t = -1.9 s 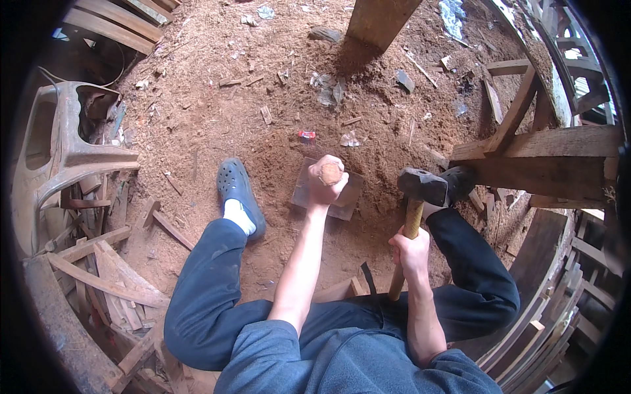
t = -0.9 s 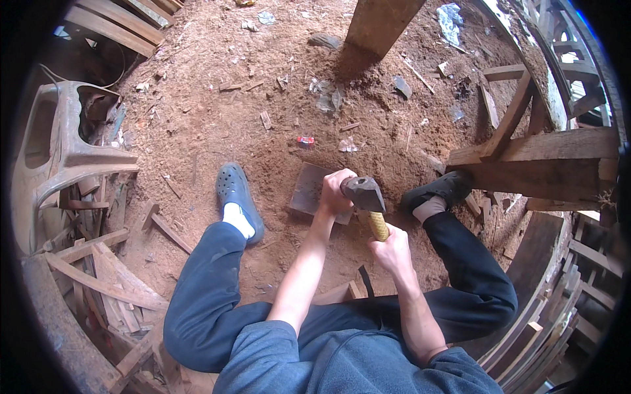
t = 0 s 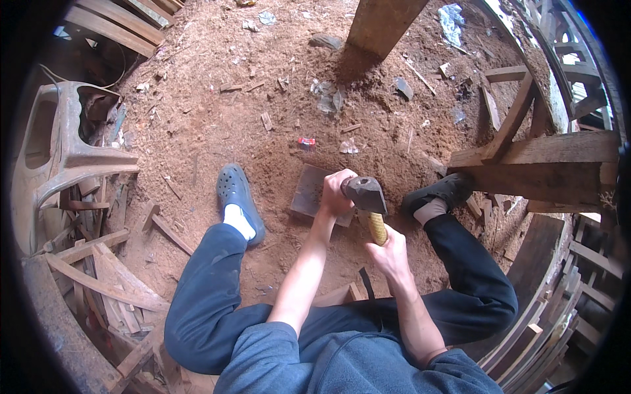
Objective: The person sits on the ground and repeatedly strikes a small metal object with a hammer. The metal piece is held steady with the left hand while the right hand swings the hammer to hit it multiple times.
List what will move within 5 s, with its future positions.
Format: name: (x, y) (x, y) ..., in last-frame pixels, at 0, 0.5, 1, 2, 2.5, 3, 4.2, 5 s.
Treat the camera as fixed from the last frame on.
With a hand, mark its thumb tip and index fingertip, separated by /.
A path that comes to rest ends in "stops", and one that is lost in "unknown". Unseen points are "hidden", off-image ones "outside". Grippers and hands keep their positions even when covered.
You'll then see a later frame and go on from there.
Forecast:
sledge hammer with yellow handle: (373, 212) (521, 279) (505, 266) (409, 219) (415, 212) (422, 213) (380, 218) (376, 220)
wooden-handled chisel: (346, 188) (353, 189) (347, 188) (333, 186) (362, 197) (364, 200) (350, 194) hidden
left hand: (362, 187)/(356, 183) (362, 186)/(357, 182) (357, 185)/(353, 182) (346, 187)/(342, 184) (367, 197)/(363, 192) (371, 197)/(368, 191) (367, 195)/(362, 188) unknown
right hand: (369, 242)/(372, 232) (451, 267)/(463, 271) (430, 252)/(440, 256) (392, 246)/(395, 247) (391, 243)/(397, 245) (397, 242)/(403, 244) (376, 250)/(380, 244) (376, 247)/(376, 242)

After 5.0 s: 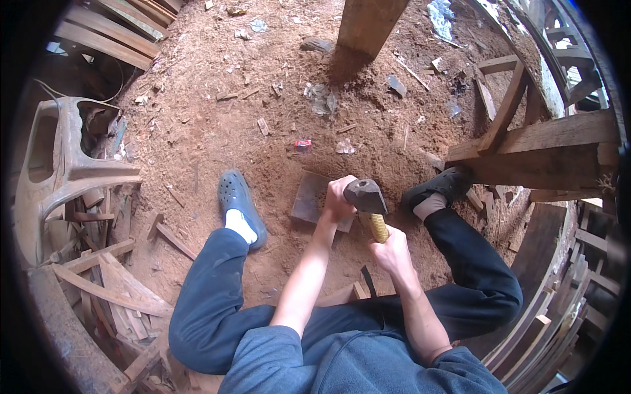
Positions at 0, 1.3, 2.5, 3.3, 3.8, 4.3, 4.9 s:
sledge hammer with yellow handle: (374, 214) (374, 209) (443, 221) (457, 259) (381, 217) (398, 213) (399, 210)
wooden-handled chisel: hidden (347, 190) (355, 192) (355, 195) (354, 195) (322, 185) (346, 193)
right hand: (375, 241)/(375, 236) (371, 237)/(373, 231) (407, 244)/(418, 243) (406, 231)/(409, 230) (383, 242)/(384, 238) (390, 239)/(393, 237) (389, 239)/(390, 236)

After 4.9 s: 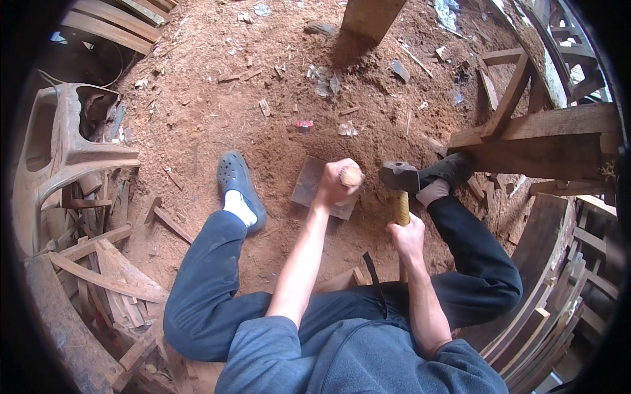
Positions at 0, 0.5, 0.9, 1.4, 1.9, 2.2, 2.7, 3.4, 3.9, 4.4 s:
sledge hammer with yellow handle: (402, 196) (408, 195) (408, 195) (406, 193) (406, 193) (402, 193) (349, 183) (353, 177) (344, 177) (342, 174)
wooden-handled chisel: (349, 177) (380, 201) (374, 177) (365, 173) (325, 163) (330, 165) (322, 166) (326, 161) (319, 161) (318, 159)
flat rectangular block: (326, 188) (328, 186) (321, 172) stops
left hand: (359, 179)/(356, 173) (376, 201)/(380, 192) (377, 176)/(372, 170) (366, 174)/(367, 160) (340, 156)/(328, 155) (342, 160)/(333, 158) (335, 163)/(332, 158) (340, 158)/(336, 153) (333, 156)/(330, 152) (332, 155)/(328, 150)
right hand: (392, 225)/(393, 223) (396, 225)/(397, 224) (396, 224)/(400, 226) (393, 224)/(396, 225) (392, 224)/(397, 227) (388, 227)/(392, 225) (359, 212)/(362, 207) (356, 212)/(360, 206) (350, 211)/(351, 204) (341, 207)/(350, 203)

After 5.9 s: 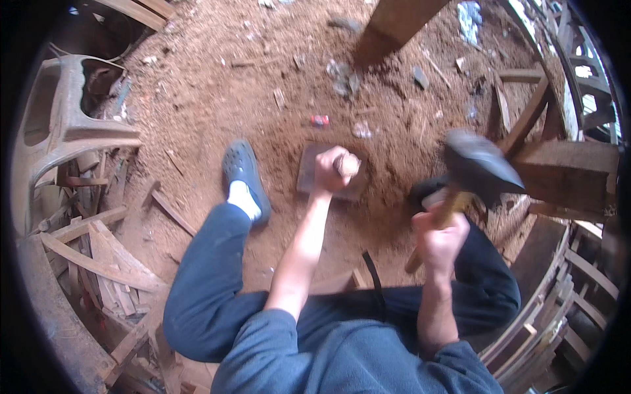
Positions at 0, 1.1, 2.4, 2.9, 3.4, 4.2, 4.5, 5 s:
sledge hammer with yellow handle: (458, 197) (426, 197) (384, 196) (389, 193) stops
wooden-handled chisel: (345, 165) (304, 156) (358, 173) (362, 170) stops
left hand: (353, 164)/(347, 160) (328, 157)/(317, 148) (375, 177)/(371, 169) (375, 173)/(372, 166) stops
right hand: (424, 211)/(427, 217) (403, 228)/(409, 229) (387, 226)/(387, 214) (391, 222)/(392, 216) (388, 220)/(389, 214) stops

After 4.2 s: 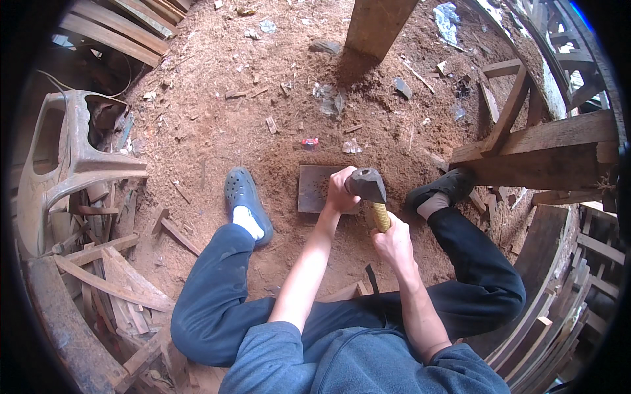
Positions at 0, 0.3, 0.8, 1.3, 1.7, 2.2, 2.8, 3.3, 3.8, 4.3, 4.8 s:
sledge hammer with yellow handle: (376, 202) (375, 202) (375, 201) (375, 200) (443, 205) (390, 210) (501, 266) (408, 208) (408, 207) (408, 209) (402, 205)
wooden-handled chisel: (350, 183) (350, 183) (349, 183) (351, 183) (361, 185) (356, 186) (358, 189) (342, 189) (312, 180) (361, 198) (331, 188)
left hand: (364, 182)/(361, 178) (364, 183)/(360, 178) (362, 183)/(360, 178) (364, 182)/(361, 177) (369, 184)/(364, 178) (367, 182)/(363, 179) (366, 188)/(361, 184) (355, 190)/(350, 185) (337, 183)/(328, 177) (370, 199)/(364, 190) (352, 185)/(341, 182)
right hand: (378, 228)/(380, 224) (377, 227)/(379, 222) (376, 227)/(379, 223) (373, 229)/(377, 223) (408, 235)/(416, 232) (390, 229)/(393, 225) (433, 251)/(433, 261) (394, 244)/(397, 243) (393, 241)/(397, 241) (392, 244)/(397, 243) (387, 240)/(391, 240)

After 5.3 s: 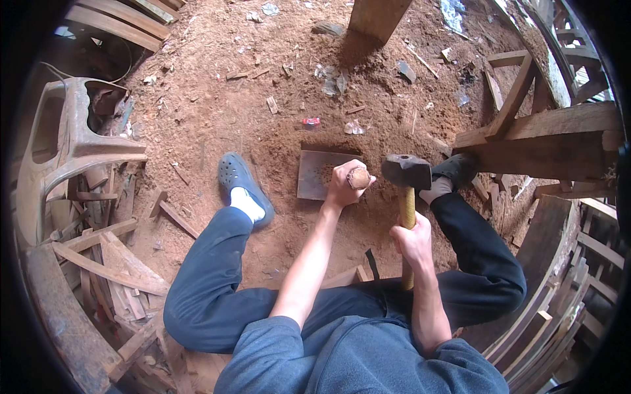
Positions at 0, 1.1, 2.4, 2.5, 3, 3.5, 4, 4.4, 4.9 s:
sledge hammer with yellow handle: (408, 193) (383, 193) (391, 197) (393, 195) (370, 193) (371, 194) (374, 199) (379, 195) (389, 197)
left hand: (375, 179)/(364, 172) (373, 176)/(370, 166) (375, 177)/(375, 171) (377, 178)/(377, 170) (372, 177)/(361, 172) (363, 170)/(362, 170) (373, 182)/(363, 172) (366, 173)/(365, 166) (372, 175)/(370, 169)
right hand: (394, 229)/(399, 226) (389, 224)/(388, 218) (392, 232)/(391, 226) (394, 232)/(392, 227) (382, 226)/(379, 217) (381, 228)/(377, 219) (381, 229)/(378, 219) (373, 223)/(379, 213) (375, 224)/(381, 218)

